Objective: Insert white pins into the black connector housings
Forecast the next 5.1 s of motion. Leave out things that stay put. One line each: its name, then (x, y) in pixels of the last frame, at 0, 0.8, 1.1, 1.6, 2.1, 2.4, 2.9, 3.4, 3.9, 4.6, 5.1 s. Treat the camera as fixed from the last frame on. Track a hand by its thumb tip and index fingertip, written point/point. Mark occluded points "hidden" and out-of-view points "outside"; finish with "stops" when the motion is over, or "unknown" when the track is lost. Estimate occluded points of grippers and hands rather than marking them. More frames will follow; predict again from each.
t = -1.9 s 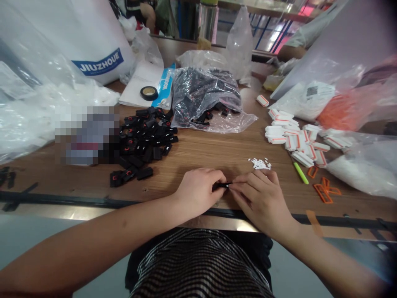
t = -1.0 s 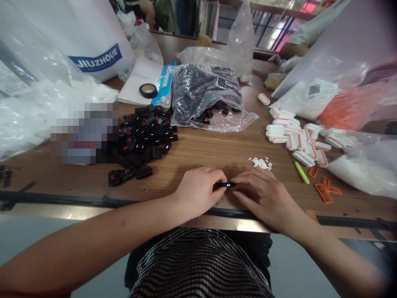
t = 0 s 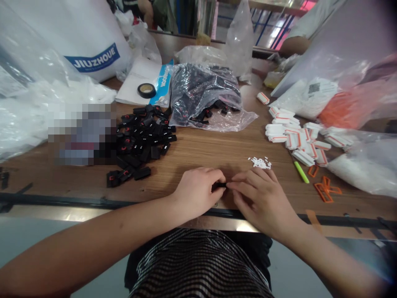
black connector housing: hidden (223, 112) (224, 149) (230, 168) (224, 169) (221, 175) stops
left hand: (222, 188)/(223, 185) (230, 192)/(227, 183) (212, 163)/(220, 158) (213, 168)/(223, 166) (221, 173)/(226, 170) (220, 176)/(224, 173) stops
right hand: (236, 191)/(228, 189) (221, 115)/(222, 115) (217, 153)/(221, 149) (240, 173)/(225, 165) (236, 161)/(232, 166) (276, 166)/(273, 171) (276, 165)/(270, 166) (277, 164)/(272, 165) (260, 165)/(260, 167) (229, 173)/(227, 178) (231, 177)/(228, 178)

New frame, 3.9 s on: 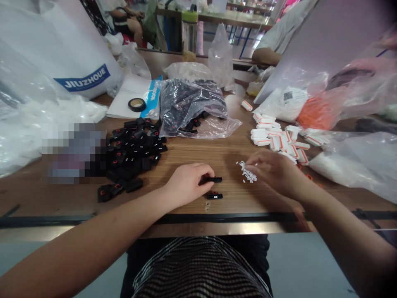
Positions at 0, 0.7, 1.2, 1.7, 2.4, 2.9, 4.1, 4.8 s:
right hand: (246, 168)/(246, 170) (217, 178)/(216, 183) (219, 182)/(217, 183) (255, 160)/(254, 163) (255, 160)/(255, 165) (256, 157)/(257, 161) (218, 180)/(216, 182) (219, 181)/(217, 183)

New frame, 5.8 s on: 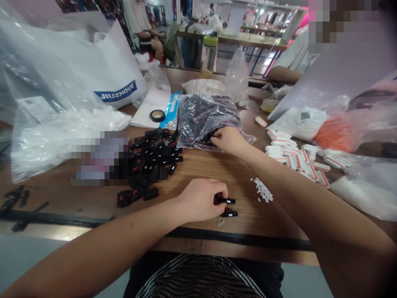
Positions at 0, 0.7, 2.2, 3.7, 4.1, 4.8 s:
black connector housing: hidden (222, 151) (220, 183) (220, 183) (222, 182) (212, 171)
left hand: (223, 204)/(225, 201) (214, 174)/(220, 169) (219, 186)/(221, 183) (217, 186)/(220, 184) (220, 185)/(223, 180) (222, 178)/(214, 169)
right hand: (214, 138)/(215, 143) (223, 156)/(229, 156) (257, 176)/(252, 177) (237, 178)/(237, 181) (240, 177)/(239, 180) (243, 177)/(243, 179)

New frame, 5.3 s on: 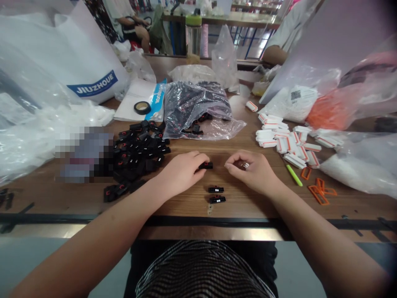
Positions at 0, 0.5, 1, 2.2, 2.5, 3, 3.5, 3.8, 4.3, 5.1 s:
black connector housing: (206, 166) (213, 174) (210, 175) (213, 173) (213, 174) (209, 175) (209, 175) (208, 175) (213, 177) (215, 181)
left hand: (202, 170)/(208, 165) (215, 177)/(214, 174) (212, 178)/(214, 174) (211, 177)/(212, 174) (210, 177)/(213, 174) (210, 178)/(213, 175) (210, 178)/(213, 175) (210, 178)/(213, 176) (210, 181)/(213, 177) (200, 161)/(207, 153)
right hand: (227, 166)/(228, 168) (222, 172)/(222, 174) (220, 174)/(220, 175) (263, 166)/(264, 170) (256, 164)/(256, 167) (219, 172)/(220, 176) (219, 173)/(220, 176) (218, 174)/(216, 178) (219, 165)/(214, 166) (216, 146)/(218, 149)

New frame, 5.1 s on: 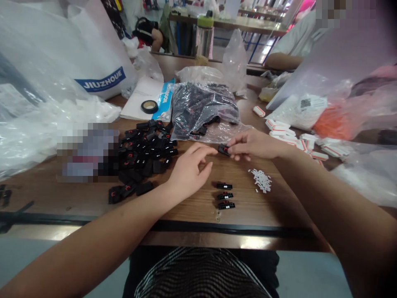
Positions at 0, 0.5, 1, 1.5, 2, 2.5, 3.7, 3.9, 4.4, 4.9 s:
black connector housing: (224, 151) (225, 172) (219, 174) (220, 175) (217, 176) stops
left hand: (210, 166)/(218, 157) (225, 176)/(230, 173) (220, 177)/(224, 174) (217, 180)/(220, 174) (218, 180)/(219, 176) stops
right hand: (227, 151)/(227, 154) (232, 170)/(235, 179) (270, 176)/(265, 177) (267, 173)/(268, 176) (227, 175)/(228, 177) (229, 177)/(222, 175) (260, 164)/(252, 165) (273, 170)/(270, 173) (271, 177)/(271, 184) (228, 175)/(228, 177)

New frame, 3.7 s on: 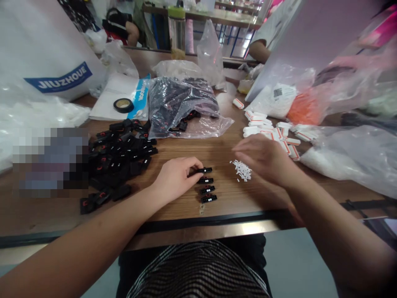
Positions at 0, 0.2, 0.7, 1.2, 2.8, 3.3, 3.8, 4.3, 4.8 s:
black connector housing: hidden hidden hidden hidden hidden (208, 131) (202, 140) (203, 161) (196, 162)
left hand: (201, 174)/(201, 172) (200, 174)/(200, 171) (201, 174)/(201, 171) (200, 175)/(202, 172) (199, 178)/(201, 175) (198, 178)/(202, 176) (195, 161)/(197, 157) (203, 165)/(205, 156) (196, 167)/(196, 163)
right hand: (237, 154)/(231, 155) (252, 159)/(250, 162) (250, 166)/(252, 172) (209, 169)/(209, 171) unknown

